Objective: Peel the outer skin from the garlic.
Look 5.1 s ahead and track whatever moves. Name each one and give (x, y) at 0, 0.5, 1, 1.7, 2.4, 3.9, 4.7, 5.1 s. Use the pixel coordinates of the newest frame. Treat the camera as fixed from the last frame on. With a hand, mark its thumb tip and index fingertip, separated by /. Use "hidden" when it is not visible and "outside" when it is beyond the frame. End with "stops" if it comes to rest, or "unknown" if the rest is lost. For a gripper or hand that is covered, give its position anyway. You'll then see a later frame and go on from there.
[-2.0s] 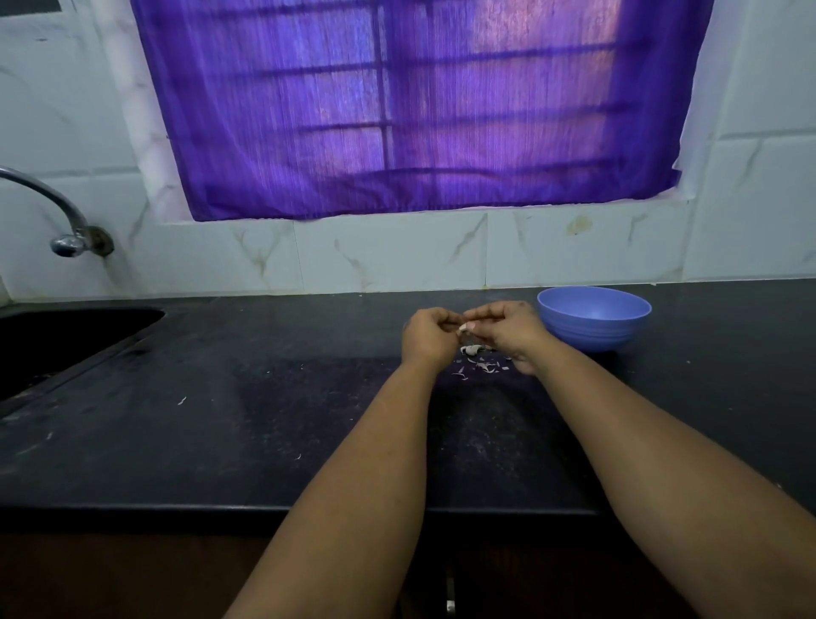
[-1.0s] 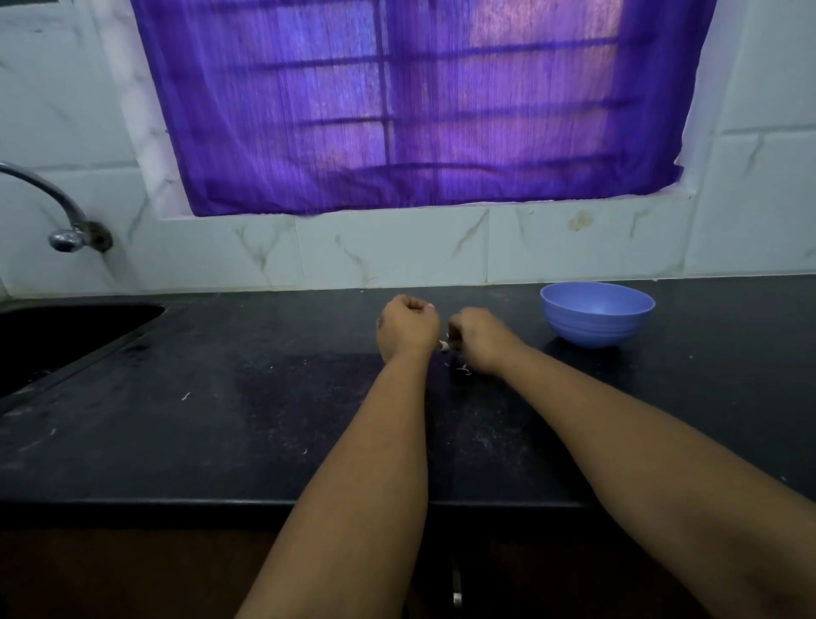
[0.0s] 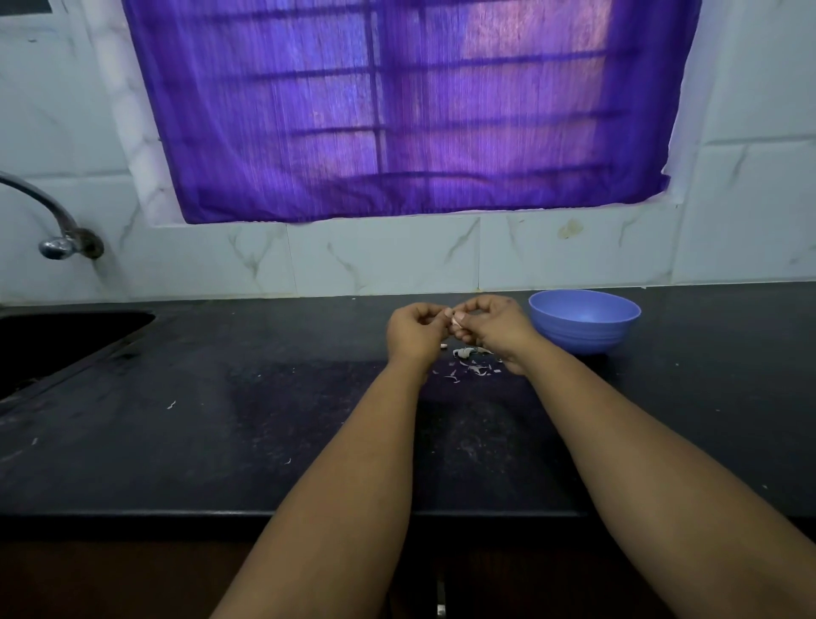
left hand: (449, 314)/(451, 317) (438, 307)/(444, 308) (432, 308)/(440, 314) (449, 360)/(442, 357) (464, 326)/(466, 323) (452, 310)/(457, 318) (459, 307)/(461, 309) (462, 307)/(461, 310)
right hand: (454, 317)/(454, 316) (447, 321)/(445, 306) (446, 323)/(440, 308) (461, 309)/(465, 311) (460, 315)/(465, 306) (481, 313)/(465, 303) (463, 310)/(470, 307) (465, 307)/(469, 306)

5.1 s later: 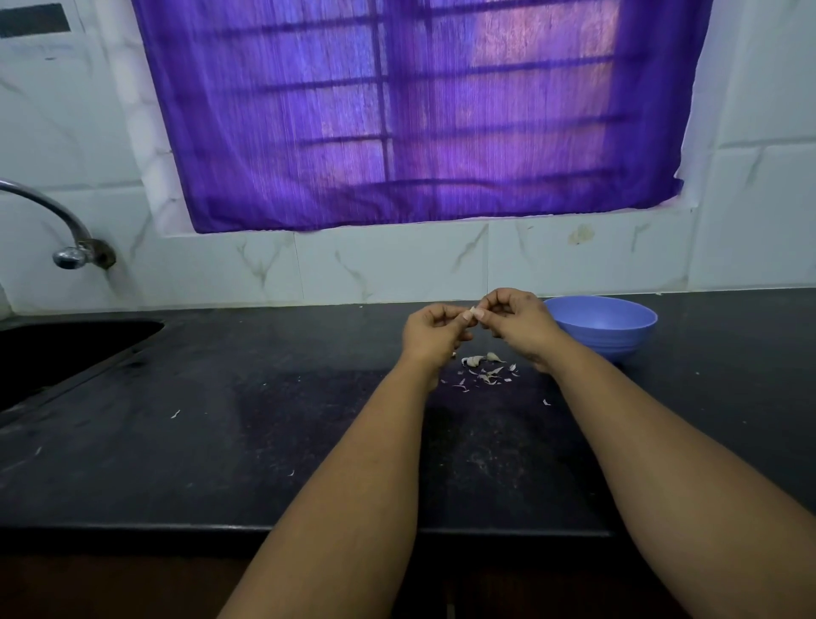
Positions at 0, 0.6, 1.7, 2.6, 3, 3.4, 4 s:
small garlic clove: (473, 311) (452, 315) (467, 316) (470, 316) (459, 310) (464, 315) (472, 324)
left hand: (471, 314)/(470, 317) (454, 320)/(449, 311) (469, 317)/(466, 317) (472, 325)/(469, 317) (460, 313)/(459, 308) (470, 321)/(466, 316) (475, 329)/(473, 323)
right hand: (474, 313)/(478, 313) (475, 334)/(475, 331) (467, 312)/(475, 314) (481, 308)/(474, 313) (497, 328)/(490, 337) (500, 329)/(487, 326) (472, 319)/(478, 316)

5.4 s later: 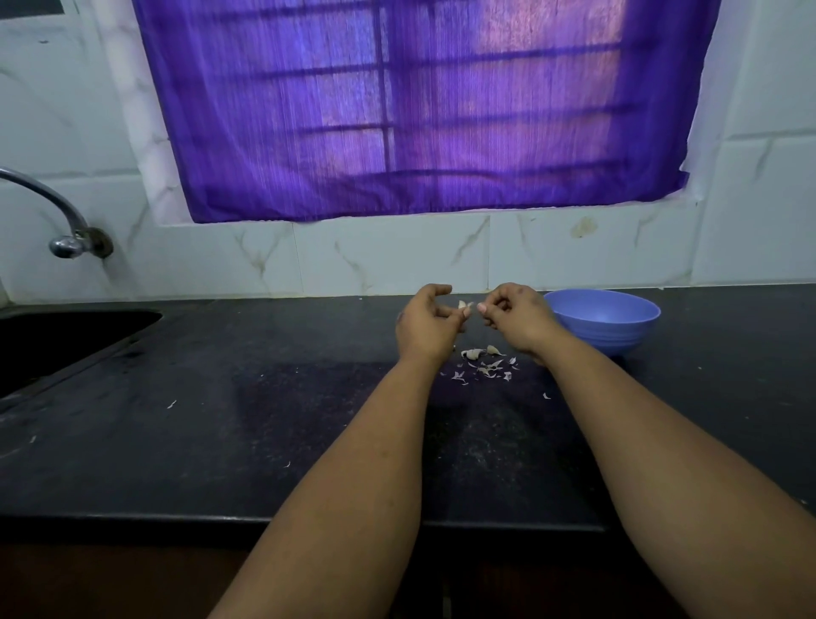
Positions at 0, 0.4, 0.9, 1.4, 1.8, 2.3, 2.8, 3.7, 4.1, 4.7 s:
left hand: (469, 308)/(451, 291) (480, 319)/(466, 311) (475, 323)/(467, 313) (481, 316)/(473, 306) (474, 318)/(472, 307) (471, 318)/(469, 307) (471, 321)/(468, 312) (473, 315)/(474, 312) (475, 315)/(473, 313) (472, 326)/(466, 317)
right hand: (479, 305)/(484, 312) (489, 317)/(483, 314) (465, 312)/(471, 310) (475, 304)/(472, 298) (475, 300)/(479, 284) (476, 319)/(480, 317) (498, 309)/(487, 307) (473, 311)/(479, 305) (473, 310)/(481, 304) (467, 312)/(468, 307)

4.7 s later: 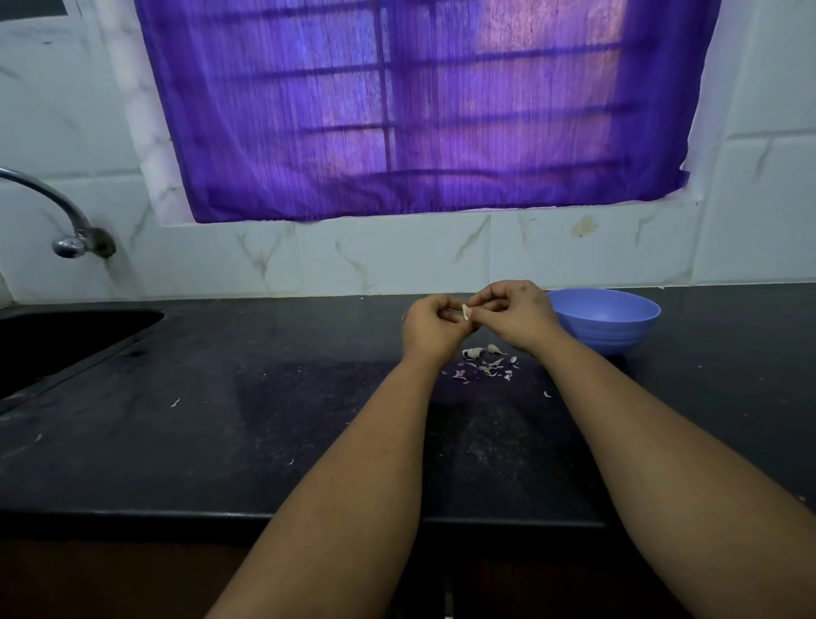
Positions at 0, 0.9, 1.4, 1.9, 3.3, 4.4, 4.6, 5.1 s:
left hand: (473, 325)/(467, 316) (471, 302)/(466, 304) (467, 308)/(467, 311) (457, 307)/(466, 305) (464, 307)/(465, 305) (471, 304)/(460, 293) (480, 310)/(472, 294) (475, 317)/(460, 299)
right hand: (468, 311)/(470, 306) (469, 308)/(466, 299) (466, 306)/(468, 305) (474, 302)/(469, 301) (490, 308)/(481, 306) (464, 302)/(467, 298) (471, 301)/(473, 299) (479, 307)/(472, 286)

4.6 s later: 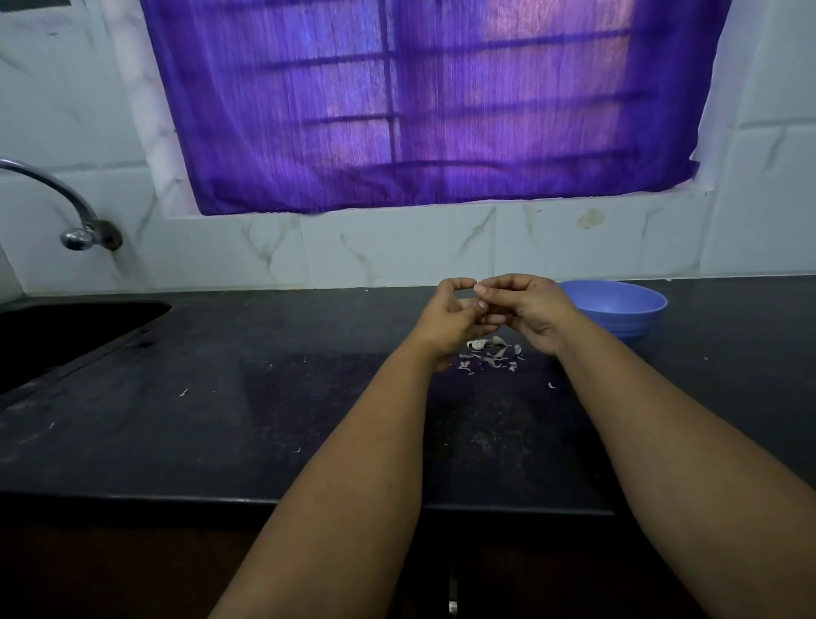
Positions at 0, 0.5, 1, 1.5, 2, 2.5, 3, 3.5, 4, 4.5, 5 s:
left hand: (486, 301)/(477, 285) (480, 308)/(465, 290) (474, 307)/(460, 289) (475, 307)/(461, 290) (472, 312)/(467, 296) (477, 306)/(472, 309) (482, 303)/(483, 312) (484, 297)/(485, 310) (467, 302)/(471, 316) (469, 342)/(452, 346) (470, 297)/(471, 318)
right hand: (477, 292)/(478, 290) (484, 298)/(477, 277) (481, 295)/(482, 275) (477, 301)/(475, 269) (484, 297)/(481, 280) (474, 297)/(476, 291) (488, 292)/(485, 295) (488, 288)/(482, 293) (487, 304)/(474, 298) stops

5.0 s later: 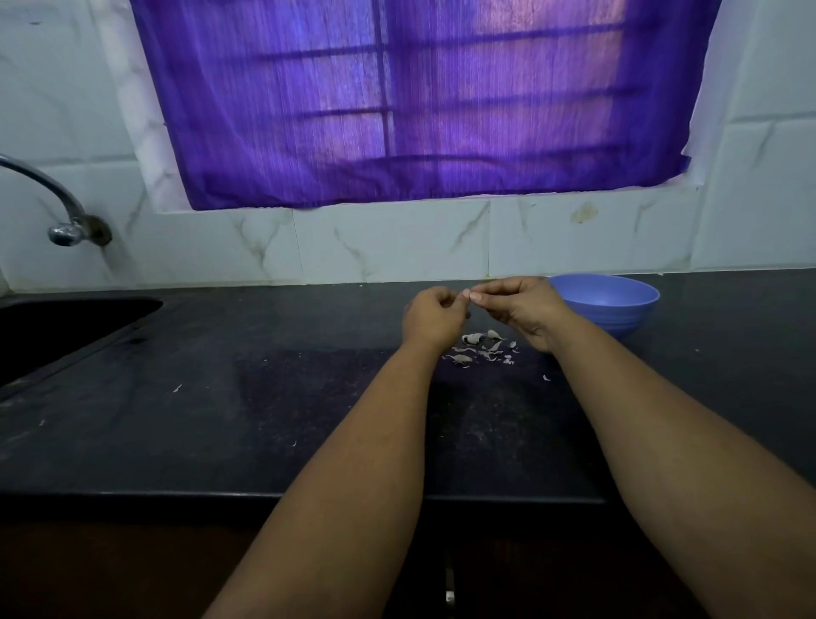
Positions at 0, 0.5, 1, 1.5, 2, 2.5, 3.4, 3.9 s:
left hand: (465, 290)/(466, 311) (464, 289)/(461, 293) (473, 287)/(471, 287) (464, 288)/(470, 290) (460, 290)/(460, 310) (474, 290)/(473, 300) (456, 332)/(451, 329) (457, 311)/(456, 309)
right hand: (469, 299)/(470, 293) (472, 296)/(464, 283) (473, 285)/(466, 283) (473, 281)/(468, 286) (470, 295)/(463, 295) (477, 279)/(487, 297) (488, 327)/(481, 320) (501, 305)/(481, 308)

